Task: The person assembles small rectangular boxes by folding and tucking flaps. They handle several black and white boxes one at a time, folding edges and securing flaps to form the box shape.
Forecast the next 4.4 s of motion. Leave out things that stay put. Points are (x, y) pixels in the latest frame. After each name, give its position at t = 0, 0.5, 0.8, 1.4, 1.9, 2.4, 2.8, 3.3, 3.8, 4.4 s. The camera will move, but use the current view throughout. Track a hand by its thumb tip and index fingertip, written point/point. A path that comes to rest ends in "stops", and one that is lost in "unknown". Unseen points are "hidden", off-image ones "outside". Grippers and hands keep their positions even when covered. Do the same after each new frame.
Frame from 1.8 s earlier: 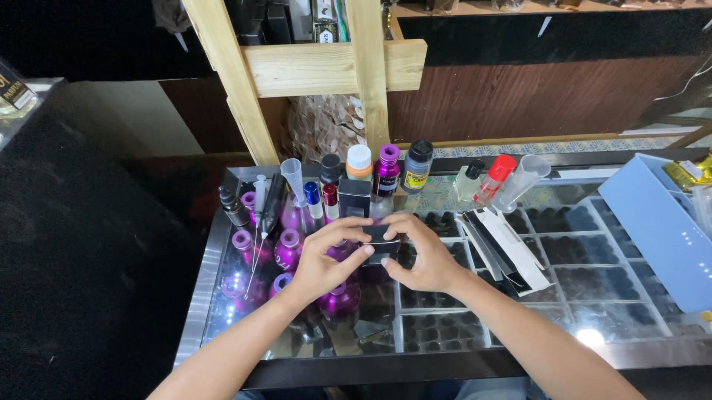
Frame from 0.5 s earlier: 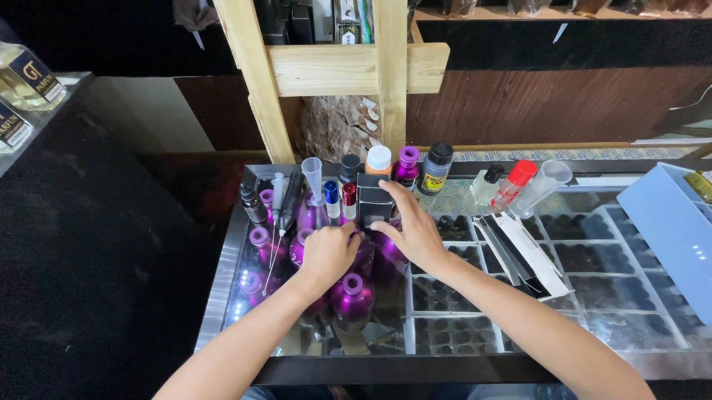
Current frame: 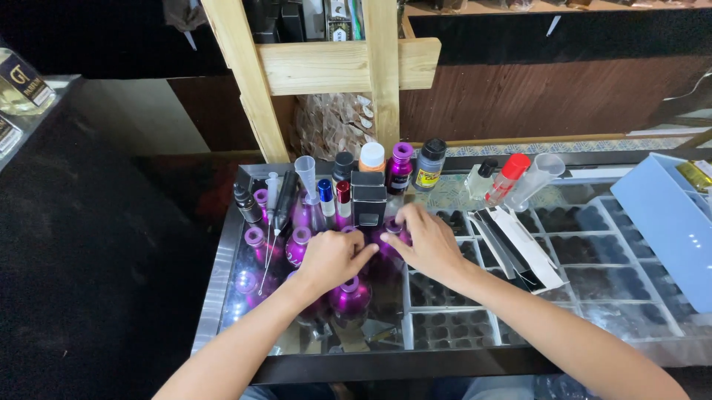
small black folding box: (503, 248) (503, 248) hidden hidden hidden (464, 220) (447, 219) (434, 232) (413, 243) (398, 245)
left hand: (372, 248)/(355, 256) (385, 261)/(369, 263) (448, 244)/(445, 225) (478, 227)/(471, 211) (475, 219)/(459, 216) (435, 204)/(431, 206) (412, 206)/(410, 199) (397, 235)/(397, 230) (383, 255)/(369, 255) (359, 235)/(370, 227)
right hand: (386, 237)/(399, 220) (405, 247)/(415, 245) (477, 224)/(489, 223) (493, 236)/(497, 227) (500, 232)/(506, 223) (501, 240)/(505, 228) (470, 238)/(479, 209) (473, 253)/(483, 213) (472, 264)/(482, 224) (403, 269)/(396, 225)

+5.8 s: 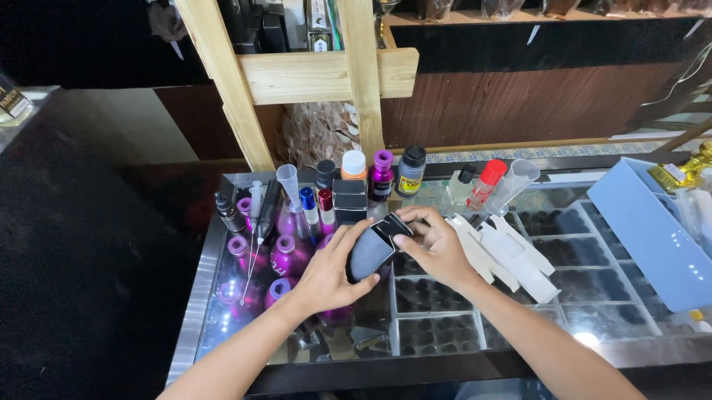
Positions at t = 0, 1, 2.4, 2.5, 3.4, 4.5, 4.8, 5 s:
small black folding box: (374, 248) (371, 249) (370, 245) (370, 244) (376, 255) (417, 240) stops
left hand: (375, 282)/(373, 223) (374, 276)/(376, 219) (371, 269)/(356, 230) (368, 271)/(356, 231) (383, 285)/(372, 230) (422, 259)/(415, 226) stops
right hand: (395, 239)/(401, 220) (393, 242)/(392, 231) (393, 255)/(397, 238) (398, 255)/(396, 253) (398, 270)/(394, 210) (447, 202)/(470, 166) (451, 197)/(471, 171) (447, 198)/(462, 174)

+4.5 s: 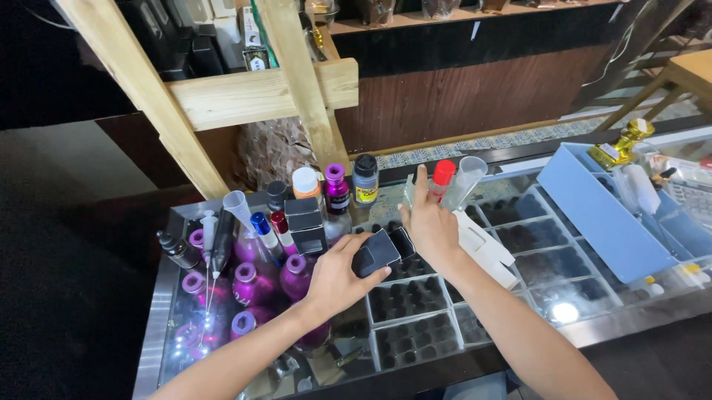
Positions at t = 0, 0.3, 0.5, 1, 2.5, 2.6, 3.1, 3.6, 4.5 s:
small black folding box: (377, 252) (378, 253) (378, 254) (347, 267) (351, 255) (352, 257) (352, 257) (350, 258) (347, 262)
clear perfume bottle with black cap: (411, 190) (413, 191) (407, 197) (387, 231) hidden hidden hidden hidden hidden
left hand: (385, 272)/(373, 238) (386, 272)/(374, 236) (385, 274)/(373, 237) (356, 288)/(340, 254) (346, 286)/(336, 274) (348, 286)/(339, 272) (346, 285)/(334, 250) (335, 273)/(338, 257) (337, 272)/(340, 259)
right hand: (404, 209)/(421, 170) (407, 203)/(422, 175) (403, 204)/(415, 180) (388, 214)/(391, 202) (385, 237)/(368, 209) (396, 222)/(374, 205) (385, 244)/(359, 224) (364, 246)/(356, 220) (359, 259)/(355, 253)

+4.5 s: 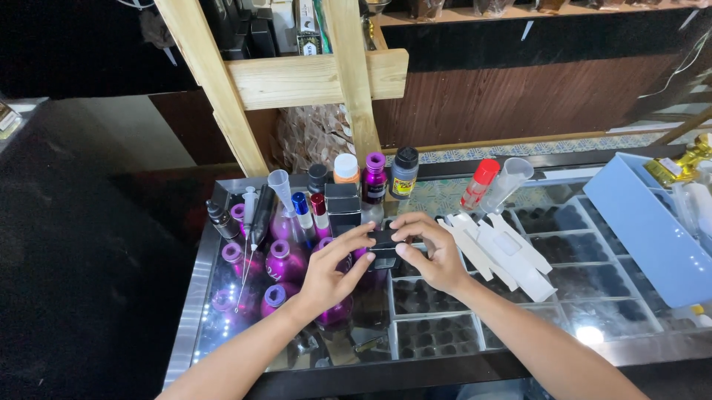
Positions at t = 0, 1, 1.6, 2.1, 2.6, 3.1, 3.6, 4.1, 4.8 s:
small black folding box: (383, 247) (395, 220) (372, 200) stops
small white folding box: (476, 249) (476, 249) (476, 249) (476, 249) (462, 239) (454, 250) (398, 264) (345, 274) (334, 275)
left hand: (373, 255)/(379, 242) (362, 265)/(357, 251) (359, 265)/(345, 246) (359, 267)/(347, 247) (437, 247)/(427, 260) (436, 223)/(432, 230) (387, 252)/(386, 249) (351, 257)/(371, 261) (333, 234)/(363, 276)
right hand: (396, 245)/(392, 239) (392, 231)/(396, 203) (371, 211)/(369, 187) (396, 243)/(404, 210) (468, 237)/(468, 231) (484, 230)/(484, 223) (412, 243)/(409, 248) (369, 249)/(365, 220) (372, 267)/(366, 251)

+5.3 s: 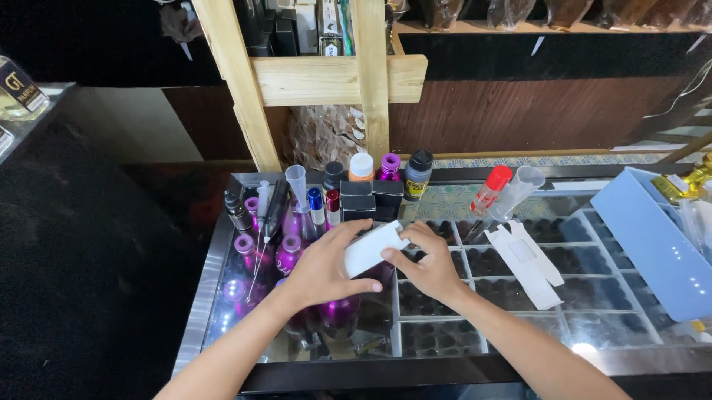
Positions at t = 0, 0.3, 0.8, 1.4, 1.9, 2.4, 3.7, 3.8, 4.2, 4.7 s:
left hand: (381, 290)/(373, 222) (372, 263)/(370, 226) (374, 266)/(380, 225) (372, 264)/(376, 224) (374, 268)/(379, 226) (374, 269)/(380, 227) (373, 270)/(379, 229) (373, 270)/(379, 228) (365, 260)/(368, 223) (372, 272)/(366, 236)
right hand: (380, 250)/(397, 256) (388, 247)/(388, 246) (387, 253)/(387, 253) (384, 253)/(383, 248) (394, 245)/(392, 230) (390, 249)/(378, 247) (388, 253)/(380, 251) (388, 251)/(380, 247) (374, 273)/(380, 228) (388, 264)/(385, 223)

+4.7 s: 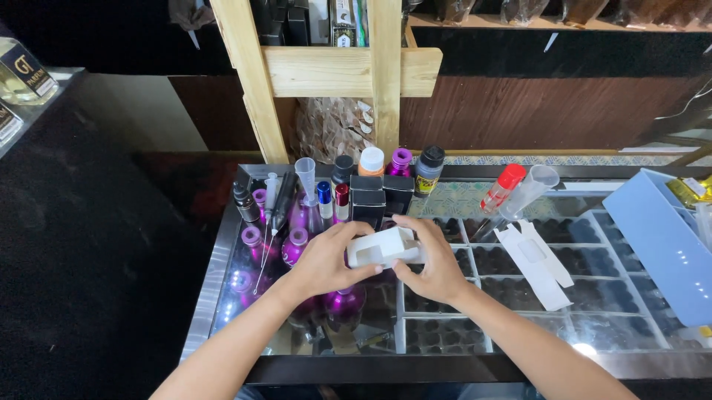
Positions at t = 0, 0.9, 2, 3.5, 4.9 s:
small white folding box: (382, 248) (378, 254) (319, 249) (379, 240) (380, 248)
slim roll-on bottle with metallic red cap: (343, 201) (343, 201) hidden (380, 236) hidden
left hand: (380, 270)/(375, 233) (383, 290)/(379, 224) (321, 266)/(307, 231) (389, 268)/(380, 240) (375, 252)/(368, 238)
right hand: (395, 262)/(394, 220) (388, 264)/(394, 231) (332, 230)/(341, 229) (412, 221)/(398, 209) (394, 243)/(385, 227)

